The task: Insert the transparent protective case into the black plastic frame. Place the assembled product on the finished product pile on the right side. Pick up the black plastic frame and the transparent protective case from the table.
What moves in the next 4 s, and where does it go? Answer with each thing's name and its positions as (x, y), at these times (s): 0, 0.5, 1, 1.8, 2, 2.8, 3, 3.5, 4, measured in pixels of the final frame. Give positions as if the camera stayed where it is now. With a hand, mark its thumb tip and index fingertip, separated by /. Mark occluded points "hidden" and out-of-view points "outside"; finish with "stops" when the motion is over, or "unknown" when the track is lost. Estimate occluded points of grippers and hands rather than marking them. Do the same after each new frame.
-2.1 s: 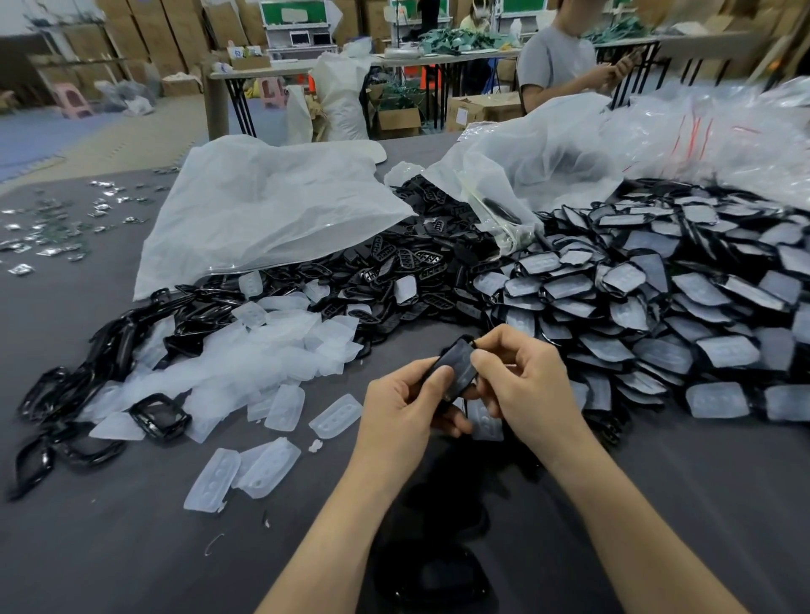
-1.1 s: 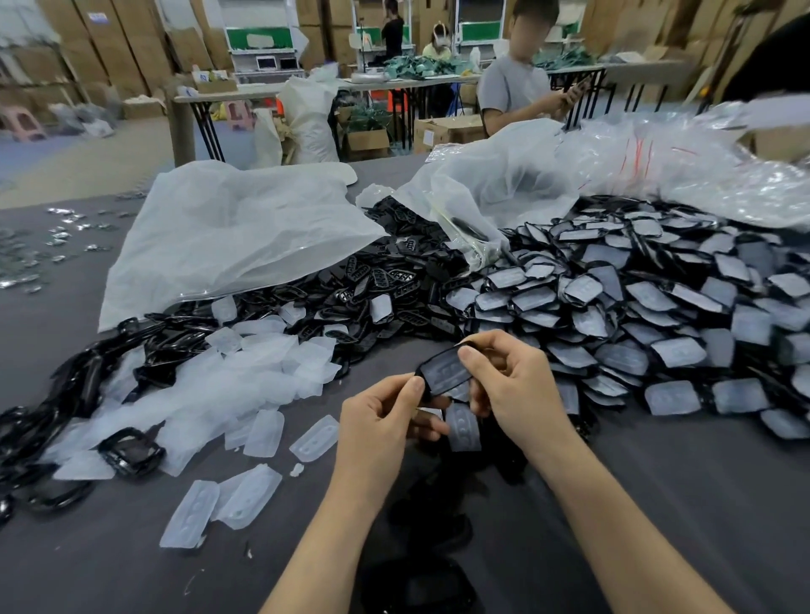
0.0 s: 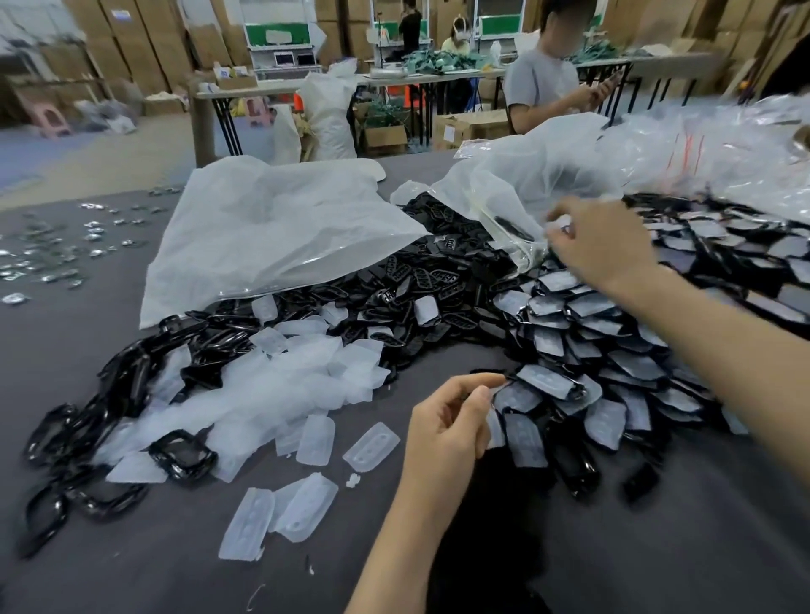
right hand: (553, 224)/(551, 217) (396, 329)/(378, 323) unknown

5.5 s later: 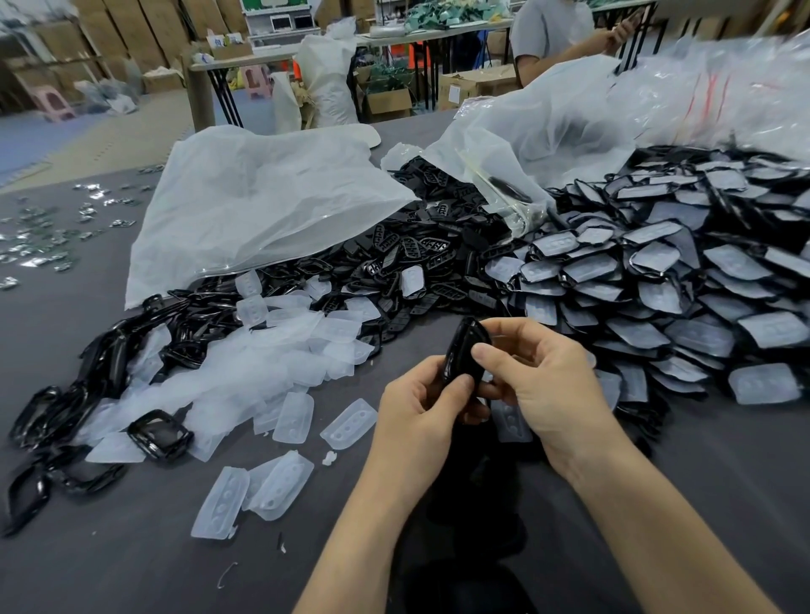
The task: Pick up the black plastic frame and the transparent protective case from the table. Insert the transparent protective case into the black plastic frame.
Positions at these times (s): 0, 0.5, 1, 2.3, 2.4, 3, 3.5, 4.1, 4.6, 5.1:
black plastic frame: hidden hidden hidden (378, 352) (405, 354) (443, 369) (453, 373) (452, 369) (459, 371) (471, 375)
small black button insert: hidden hidden hidden (378, 352) (405, 354) (446, 364) (455, 369) (453, 366) hidden hidden
transparent protective case: hidden hidden hidden (453, 298) (470, 317) (470, 345) (475, 350) (513, 332) (470, 376) (472, 376)

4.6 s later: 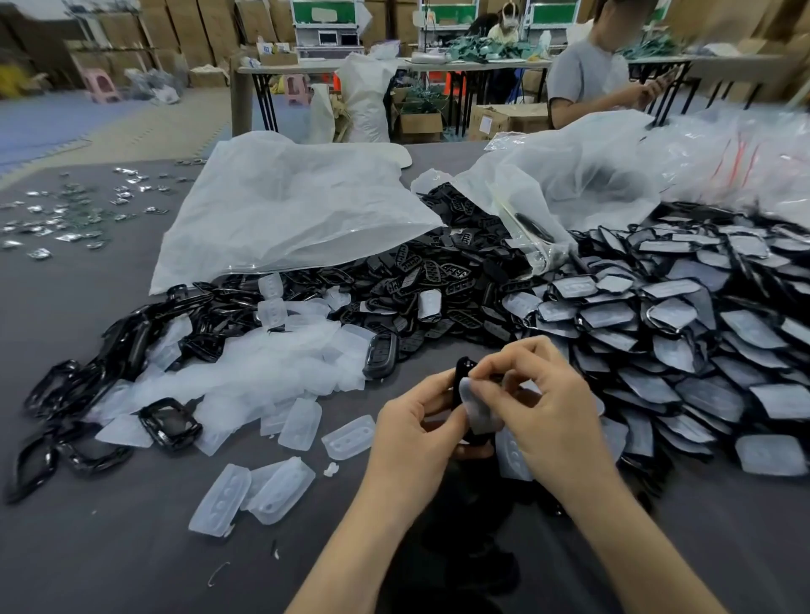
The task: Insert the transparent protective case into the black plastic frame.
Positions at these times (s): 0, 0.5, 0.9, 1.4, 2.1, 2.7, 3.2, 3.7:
black plastic frame: (468, 399) (479, 404) (483, 404) (483, 408) (478, 423) (493, 389) (502, 386) (638, 314)
transparent protective case: (478, 405) (481, 405) (485, 404) (484, 406) (480, 422) (512, 399) (505, 383) (638, 314)
left hand: (479, 398)/(493, 370) (489, 406)/(500, 376) (495, 404)/(507, 368) (469, 405)/(493, 371) (474, 397)/(498, 374) (512, 420)/(529, 390) (494, 409)/(509, 379) (428, 366)/(421, 325)
right hand: (468, 381)/(472, 381) (476, 381)/(498, 369) (477, 379)/(489, 379) (477, 378)/(488, 364) (473, 375)/(487, 388) (509, 365)/(519, 383) (504, 361)/(500, 370) (659, 288)/(665, 293)

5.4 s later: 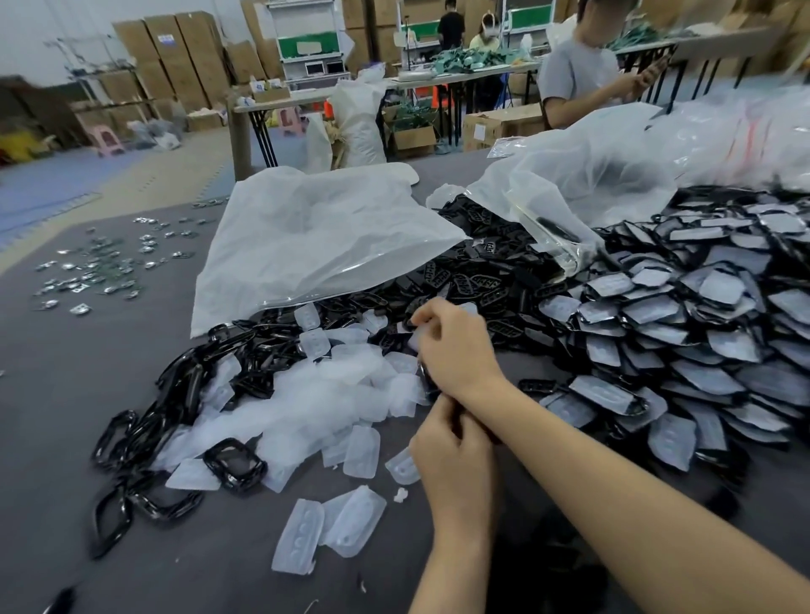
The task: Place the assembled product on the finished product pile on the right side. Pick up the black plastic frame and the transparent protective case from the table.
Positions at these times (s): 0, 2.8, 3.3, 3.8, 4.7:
black plastic frame: hidden hidden hidden (493, 378) (511, 382)
right hand: (432, 325)/(414, 322) (556, 376)/(545, 345) (566, 373)/(559, 357) (560, 379)/(560, 376) (577, 370)/(575, 370)

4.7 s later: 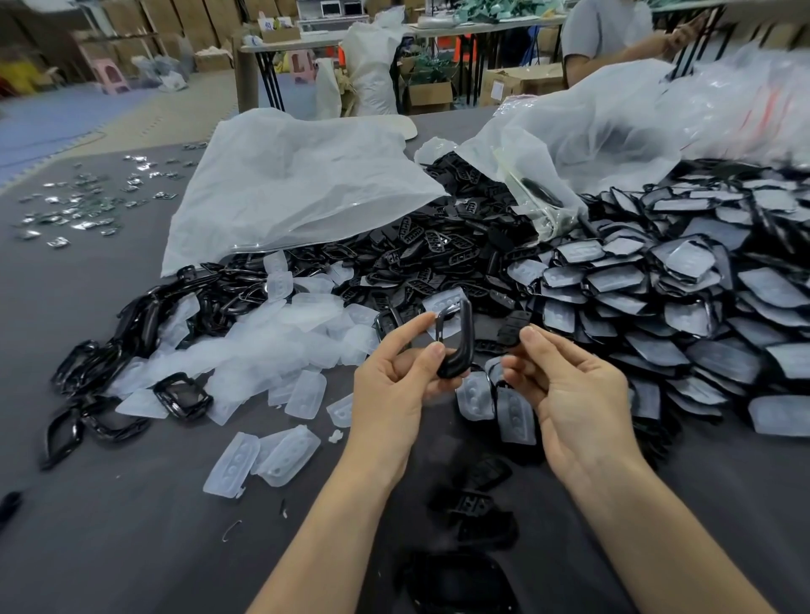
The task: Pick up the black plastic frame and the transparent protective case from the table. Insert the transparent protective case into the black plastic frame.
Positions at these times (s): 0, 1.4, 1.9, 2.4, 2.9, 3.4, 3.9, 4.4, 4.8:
black plastic frame: (453, 338) (488, 352) (495, 353) (493, 356) (485, 357) (484, 354) (474, 367) (389, 343) (380, 344)
small black button insert: (514, 328) (491, 352) (497, 352) (496, 355) (487, 354) (484, 354) (474, 366) (389, 343) (380, 344)
left hand: (441, 344)/(439, 316) (471, 362)/(486, 325) (471, 367)/(482, 323) (463, 363)/(484, 347) (454, 362)/(472, 355) (470, 363)/(483, 352) (472, 373)/(482, 363) (393, 345)/(384, 318) (381, 345)/(368, 319)
right hand: (519, 331)/(517, 330) (482, 364)/(489, 342) (489, 345)/(494, 348) (483, 358)/(498, 353) (468, 371)/(477, 351) (499, 349)/(490, 348) (485, 361)/(484, 348) (446, 316)/(436, 297) (451, 303)/(439, 302)

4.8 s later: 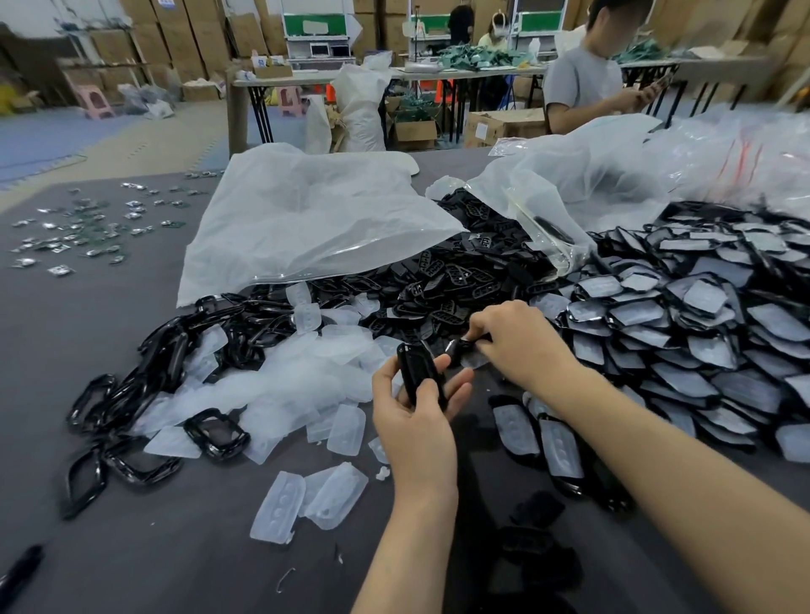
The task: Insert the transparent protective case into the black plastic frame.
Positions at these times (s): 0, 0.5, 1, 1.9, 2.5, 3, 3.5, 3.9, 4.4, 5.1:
black plastic frame: (420, 376) (358, 389) (388, 378) (483, 380) (483, 381) (504, 387) (510, 391) (526, 398) (531, 404) (531, 403)
small black button insert: (420, 376) (358, 389) (388, 378) (483, 378) (483, 378) (505, 385) (511, 387) hidden hidden hidden
transparent protective case: hidden hidden (435, 323) (562, 379) (570, 388) (565, 396) (553, 405) (529, 400) stops
left hand: (420, 377)/(409, 351) (366, 397)/(342, 374) (393, 378)/(386, 356) (487, 382)/(490, 359) (490, 383)/(497, 364) (504, 395)/(518, 368) (509, 399)/(525, 370) (541, 390)/(549, 367) (542, 405)/(544, 370) (521, 396)/(543, 386)
right hand: (480, 335)/(467, 333) (416, 350)/(407, 334) (442, 319)/(445, 320) (567, 378)/(559, 372) (551, 398)/(539, 380) (552, 390)/(552, 381) (564, 392)/(553, 378) (530, 381)/(545, 382) (535, 388)/(543, 383) (535, 385)/(533, 387)

